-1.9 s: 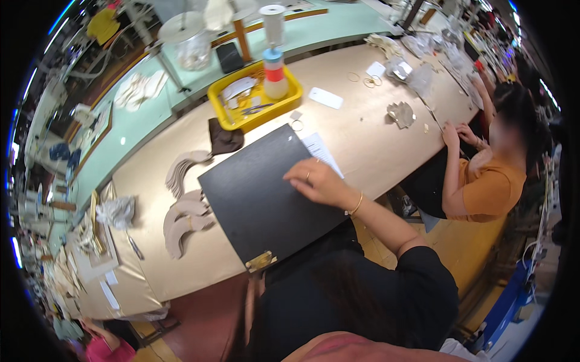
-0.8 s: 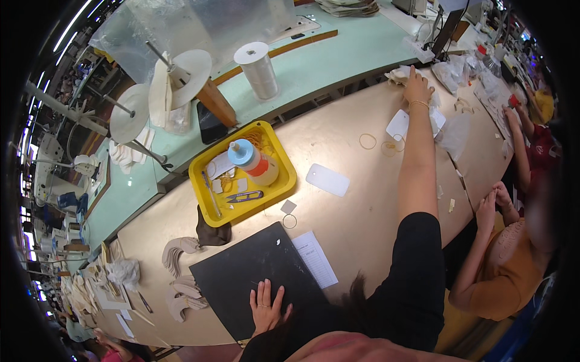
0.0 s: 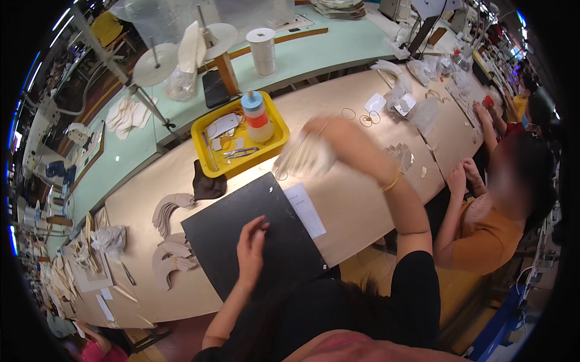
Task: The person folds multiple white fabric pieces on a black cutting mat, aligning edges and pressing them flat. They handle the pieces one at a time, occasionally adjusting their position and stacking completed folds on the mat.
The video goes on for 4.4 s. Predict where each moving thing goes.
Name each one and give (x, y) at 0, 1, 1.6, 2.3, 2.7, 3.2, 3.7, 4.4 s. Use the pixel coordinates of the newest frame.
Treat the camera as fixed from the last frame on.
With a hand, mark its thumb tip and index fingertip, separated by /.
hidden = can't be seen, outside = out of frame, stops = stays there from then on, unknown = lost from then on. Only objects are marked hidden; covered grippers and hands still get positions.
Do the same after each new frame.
bundle of white fabric pieces: (306, 154) (234, 245) (242, 238) (229, 232) (221, 247) (213, 266) (219, 263) (208, 259)
yellow rubber band: hidden hidden hidden (223, 226) (230, 236) (230, 243) (227, 238) (222, 232)
left hand: (258, 232)/(262, 219) (235, 237)/(228, 230) (227, 228)/(219, 222) (228, 227)/(217, 219) (237, 239)/(222, 226) (237, 245)/(218, 219) (233, 251)/(231, 232) (219, 237)/(219, 231)
right hand: (319, 143)/(307, 132) (260, 240)/(255, 230) (239, 232)/(238, 224) (243, 230)/(242, 219) (243, 231)/(240, 225) (250, 242)/(243, 225) (255, 245)/(246, 233) (246, 254)/(244, 249)

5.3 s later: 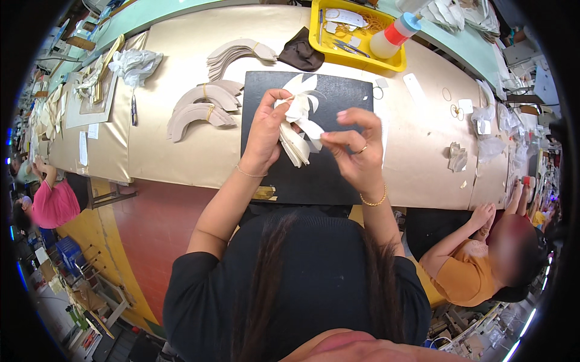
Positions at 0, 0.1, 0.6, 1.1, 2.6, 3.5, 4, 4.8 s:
bundle of white fabric pieces: (295, 118) (295, 112) (304, 123) (305, 109) (321, 123) (319, 122) (320, 145) (327, 148)
yellow rubber band: hidden hidden hidden hidden (314, 117) (315, 137) (316, 148) (336, 148)
left hand: (290, 99)/(289, 95) (285, 94)/(285, 89) (295, 107)/(294, 100) (293, 106)/(293, 99) (289, 91)/(316, 97) (311, 144)/(327, 95) (325, 160)/(327, 95) (300, 144)/(293, 139)
right hand: (320, 142)/(327, 138) (312, 152)/(320, 149) (321, 132)/(324, 123) (310, 128)/(314, 125) (347, 139)/(345, 136) (330, 132)/(336, 121) (330, 150)/(323, 125) (349, 147)/(349, 140)

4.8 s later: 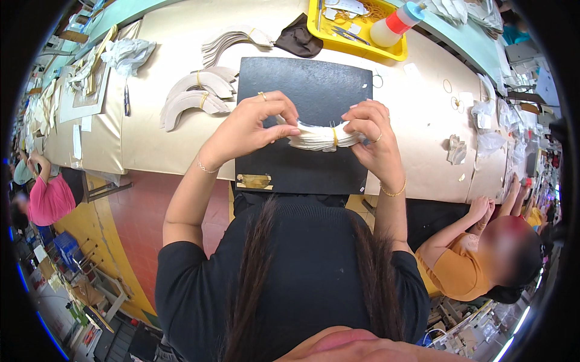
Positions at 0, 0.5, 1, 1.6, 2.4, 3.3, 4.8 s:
bundle of white fabric pieces: (324, 137) (314, 138) (319, 138) (317, 110) (313, 111) (318, 113) (308, 99)
yellow rubber band: (334, 137) (324, 137) (319, 131) hidden hidden hidden hidden
left hand: (297, 132)/(289, 127) (284, 98)/(282, 72) (317, 145)/(323, 113) (303, 109)/(318, 102) (307, 112)/(317, 101) (315, 117)/(325, 98) (307, 110)/(311, 93)
right hand: (347, 136)/(348, 129) (339, 138)/(337, 127) (331, 137)/(333, 114) (324, 126)/(328, 111) (327, 140)/(334, 137) (365, 98)/(366, 97) (311, 145)/(315, 139)

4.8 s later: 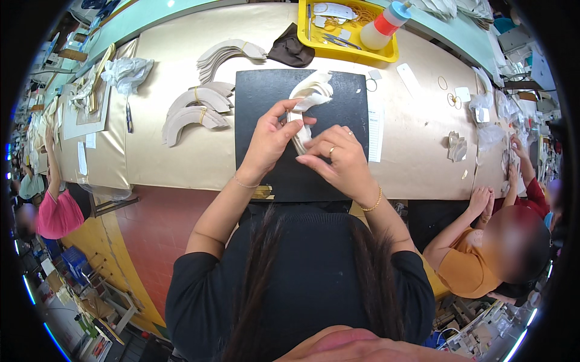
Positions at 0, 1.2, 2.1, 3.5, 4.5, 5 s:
bundle of white fabric pieces: (302, 109) (307, 125) (310, 120) (303, 136) (295, 143) (260, 113)
yellow rubber band: hidden (302, 122) (300, 117) (300, 133) (342, 111) (302, 130)
left hand: (302, 119)/(304, 102) (306, 141)/(309, 105) (300, 127)/(305, 97) (297, 134)/(296, 119) (283, 138)/(289, 121) (245, 105)/(263, 109)
right hand: (307, 154)/(311, 147) (314, 131)/(316, 125) (306, 127)/(312, 123) (312, 141)/(313, 140) (376, 117)/(350, 106) (315, 156)/(311, 154)

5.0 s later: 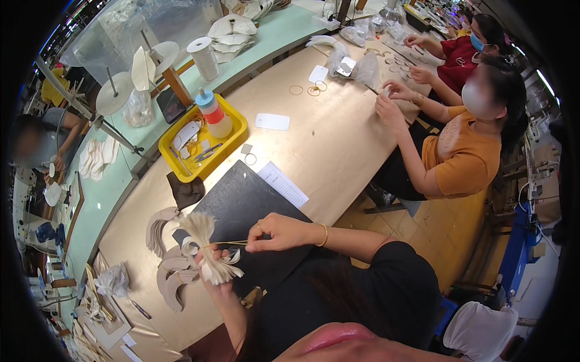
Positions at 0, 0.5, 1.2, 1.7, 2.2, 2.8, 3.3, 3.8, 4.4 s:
bundle of white fabric pieces: (207, 249) (220, 237) (229, 230) (227, 253) (214, 245) (202, 248) (223, 234) (230, 236) (235, 214)
yellow rubber band: (228, 243) (229, 240) (238, 230) (226, 217) (238, 235) (223, 240) (230, 237) (243, 229) hidden
left hand: (194, 252)/(206, 245) (208, 244)/(214, 233) (221, 237)/(214, 228) (212, 259)/(212, 243) (199, 246)/(208, 235) (188, 249)/(202, 240) (216, 239)/(215, 228) (223, 239)/(217, 228) (224, 228)/(226, 214)
right hand: (249, 250)/(250, 250) (243, 248)/(236, 240) (243, 235)/(251, 229) (249, 197)/(230, 198) (243, 214)/(247, 224) (244, 242)/(234, 232) (240, 241)/(241, 237) (251, 200)/(245, 209) (257, 205)/(261, 204)

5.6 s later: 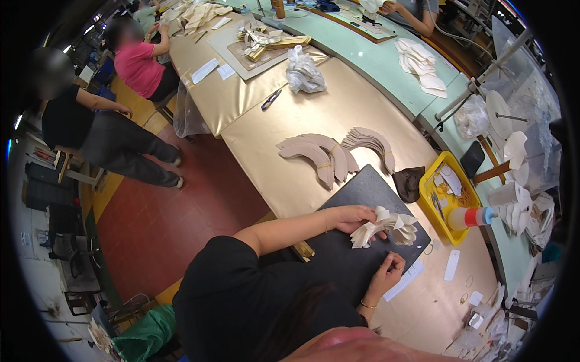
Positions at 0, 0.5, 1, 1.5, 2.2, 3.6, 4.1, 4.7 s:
bundle of white fabric pieces: (383, 225) (381, 227) (375, 222) (411, 210) (409, 204) stops
yellow rubber band: hidden (406, 268) (390, 335) (374, 342) hidden (416, 283) stops
banded stack of curved beige pieces: (313, 155) (313, 155) (313, 155) (313, 155) (322, 163) (381, 238) (363, 240) (360, 240)
banded stack of curved beige pieces: (331, 147) (331, 147) (331, 147) (331, 147) (331, 147) (331, 147) (331, 147) (323, 170)
left hand: (378, 222)/(387, 223) (374, 220)/(385, 220) (369, 215)/(376, 216) (412, 202)/(420, 199) (329, 146)/(335, 136) (364, 239)/(383, 218) (327, 151)/(342, 137) (317, 158)/(312, 158)
right hand: (391, 254)/(389, 259) (409, 272)/(406, 266) outside/(431, 344) outside/(414, 355) (419, 286)/(421, 286) (379, 254)/(405, 240) (381, 259)/(388, 254) (376, 259)/(389, 249)

